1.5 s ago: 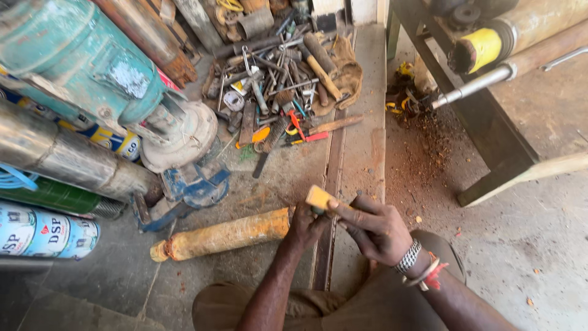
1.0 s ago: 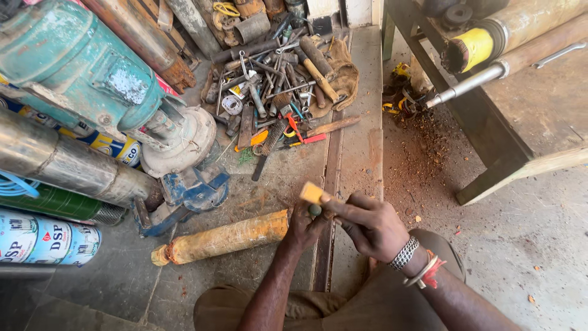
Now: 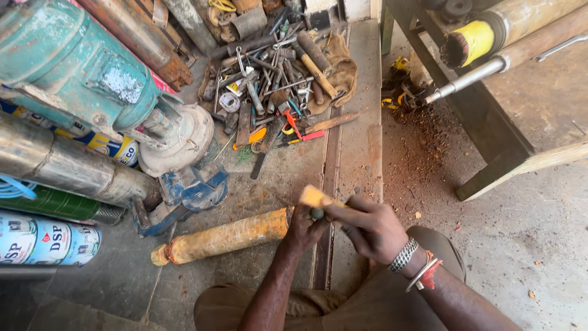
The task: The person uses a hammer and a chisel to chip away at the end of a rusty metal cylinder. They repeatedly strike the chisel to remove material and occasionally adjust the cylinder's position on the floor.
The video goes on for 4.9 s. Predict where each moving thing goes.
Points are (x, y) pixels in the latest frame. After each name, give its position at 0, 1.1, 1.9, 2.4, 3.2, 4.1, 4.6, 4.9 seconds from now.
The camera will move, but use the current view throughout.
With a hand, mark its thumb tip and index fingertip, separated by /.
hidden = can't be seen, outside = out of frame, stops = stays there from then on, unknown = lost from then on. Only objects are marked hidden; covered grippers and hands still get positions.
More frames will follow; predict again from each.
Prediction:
rusty metal cylinder: (231, 235) (231, 235) (231, 235) (231, 235) (223, 250) (226, 246) stops
green-handled screwdriver: (316, 214) (321, 196) (326, 198) (307, 192) (337, 186) (340, 187) (330, 186) (340, 189)
yellow flat chisel: (327, 203) (346, 178) (340, 183) (346, 203) (351, 207) (348, 201) (344, 191) (348, 206)
left hand: (332, 215)/(328, 205) (335, 199)/(332, 196) (338, 205)/(335, 204) (334, 195)/(331, 197) (304, 246)/(295, 202) (309, 244)/(296, 206) (296, 239)/(302, 211) (304, 239)/(304, 207)
right hand: (344, 226)/(324, 205) (348, 199)/(337, 172) (347, 206)/(335, 173) (338, 216)/(340, 197) (342, 213)/(344, 207) (335, 210)/(341, 206) (339, 201)/(347, 192) (349, 217)/(351, 207)

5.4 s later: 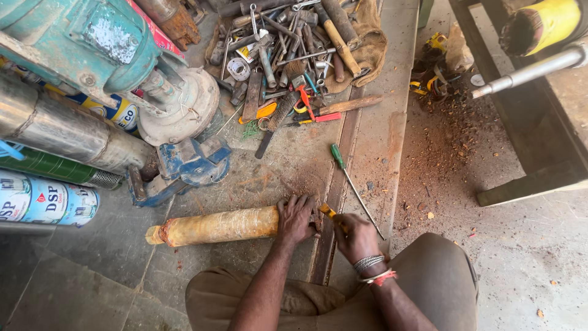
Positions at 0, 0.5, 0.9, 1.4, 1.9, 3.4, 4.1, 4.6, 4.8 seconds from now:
yellow flat chisel: (336, 219) (338, 216) (336, 219) (342, 203) (339, 213) (338, 222) (330, 223) stops
right hand: (336, 220)/(334, 216) (344, 225)/(340, 214) (347, 232)/(337, 213) (349, 227)/(337, 207) (340, 224)/(333, 208) (335, 219)/(332, 213) (330, 227)/(328, 218) (330, 223)/(328, 216) (332, 220)/(331, 214)

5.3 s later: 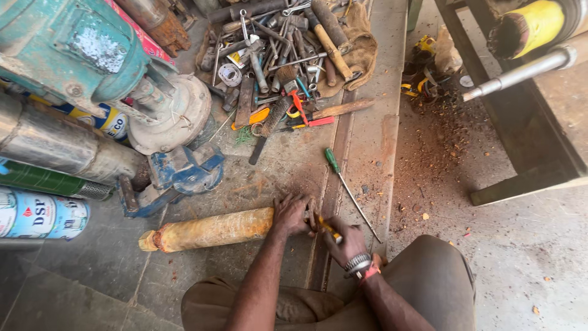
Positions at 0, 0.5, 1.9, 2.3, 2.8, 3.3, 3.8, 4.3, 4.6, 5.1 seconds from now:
rusty metal cylinder: (225, 229) (225, 231) (222, 231) (224, 228) (222, 227) (222, 228) (227, 235) (233, 234) (236, 229) (238, 236)
yellow flat chisel: (329, 230) (331, 233) (331, 229) (328, 230) (327, 228) (326, 228) (351, 218) (363, 212) (364, 210) (367, 208)
left hand: (314, 238)/(308, 193) (312, 240)/(312, 195) (311, 235)/(310, 191) (312, 236)/(311, 192) (309, 236)/(310, 190) (311, 235)/(310, 190) (313, 235)/(301, 198) (304, 234)/(302, 214) (302, 233)/(309, 206) (314, 258)/(307, 210)
right hand: (327, 226)/(327, 219) (328, 231)/(330, 225) (326, 228)/(328, 220) (327, 226)/(326, 222) (325, 227)/(326, 219) (327, 232)/(327, 221) (348, 216)/(349, 215) (367, 207)/(368, 208) (367, 203)/(369, 205) (374, 200)/(365, 201)

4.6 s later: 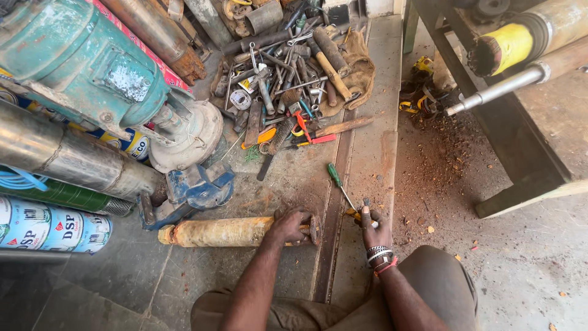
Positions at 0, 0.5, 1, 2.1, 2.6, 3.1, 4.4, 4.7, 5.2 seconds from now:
rusty metal cylinder: (238, 232) (238, 237) (232, 226) (213, 247) stops
green-handled screwdriver: (347, 197) (347, 197) (347, 197) (347, 197) (356, 214) (257, 323) (275, 233) (276, 240) (281, 249)
yellow flat chisel: (362, 218) (364, 216) (368, 218) (416, 257) hidden hidden (388, 231) (357, 223) (334, 217)
left hand: (303, 241)/(310, 215) (314, 265)/(307, 218) (306, 238)/(309, 202) (305, 266)/(288, 236) (307, 279)/(299, 256) (269, 278)/(277, 264) (330, 214)/(332, 199) (327, 218)/(328, 205) (332, 226)/(334, 212)
right hand: (365, 210)/(368, 214) (371, 208)/(363, 209) (375, 211)/(369, 213) (380, 228)/(372, 211) (380, 237)/(385, 231) (349, 297)/(349, 293) (381, 248)/(377, 244) (357, 246)/(356, 213) (327, 237)/(310, 217)

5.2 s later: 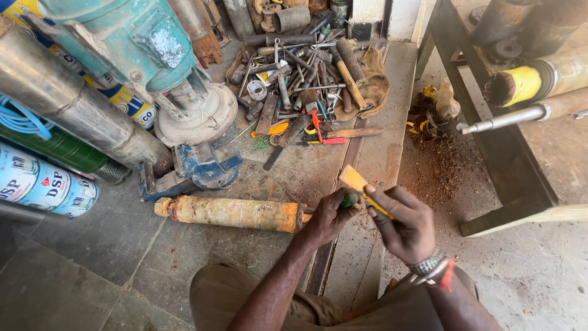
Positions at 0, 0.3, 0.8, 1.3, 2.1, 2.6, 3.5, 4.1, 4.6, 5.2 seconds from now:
green-handled screwdriver: (347, 202) (347, 205) (347, 206) (343, 205) (349, 206) (347, 204) (351, 187) (351, 172) (350, 174) (342, 174)
yellow flat chisel: (369, 195) (356, 197) (365, 198) (363, 203) (361, 198) (359, 198) (373, 158) (371, 137) stops
left hand: (356, 209)/(356, 197) (361, 211)/(358, 204) (359, 214)/(355, 206) (356, 211)/(353, 204) (361, 214)/(355, 207) (361, 214)/(354, 206) (364, 193)/(363, 189) (365, 174)/(365, 174) (363, 175)/(363, 171) (357, 175)/(358, 171)
right hand: (369, 207)/(359, 186) (367, 215)/(357, 195) (374, 217)/(367, 195) (376, 221)/(367, 198) (372, 215)/(364, 192) (371, 215)/(361, 195) (376, 176)/(370, 149) (373, 157)/(369, 142) (381, 157)/(376, 133) (376, 159)/(371, 138)

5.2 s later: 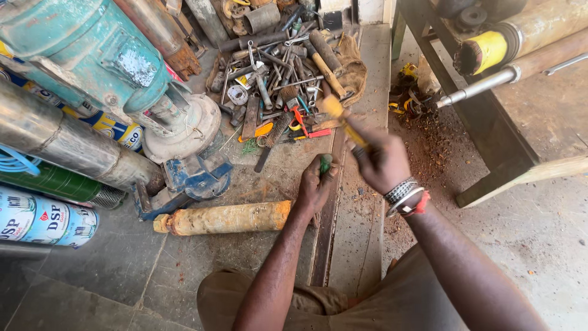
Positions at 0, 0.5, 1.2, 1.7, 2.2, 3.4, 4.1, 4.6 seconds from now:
green-handled screwdriver: (323, 167) (325, 177) (339, 182) (339, 184) (344, 186) (331, 171) (324, 166) (321, 171)
yellow flat chisel: (346, 125) (334, 157) (351, 159) (371, 153) (366, 165) (341, 145) (329, 148) (320, 153)
left hand: (337, 167)/(338, 163) (339, 178)/(336, 176) (352, 187)/(351, 183) (352, 189)/(350, 183) (358, 190)/(354, 184) (349, 184)/(342, 177) (343, 170)/(342, 170) (339, 176)/(337, 177)
right hand: (348, 150)/(340, 130) (345, 173)/(330, 152) (359, 172)/(352, 150) (369, 174)/(369, 155) (371, 180)/(368, 168) (348, 155)/(339, 139) (341, 162)/(332, 148) (337, 165)/(330, 158)

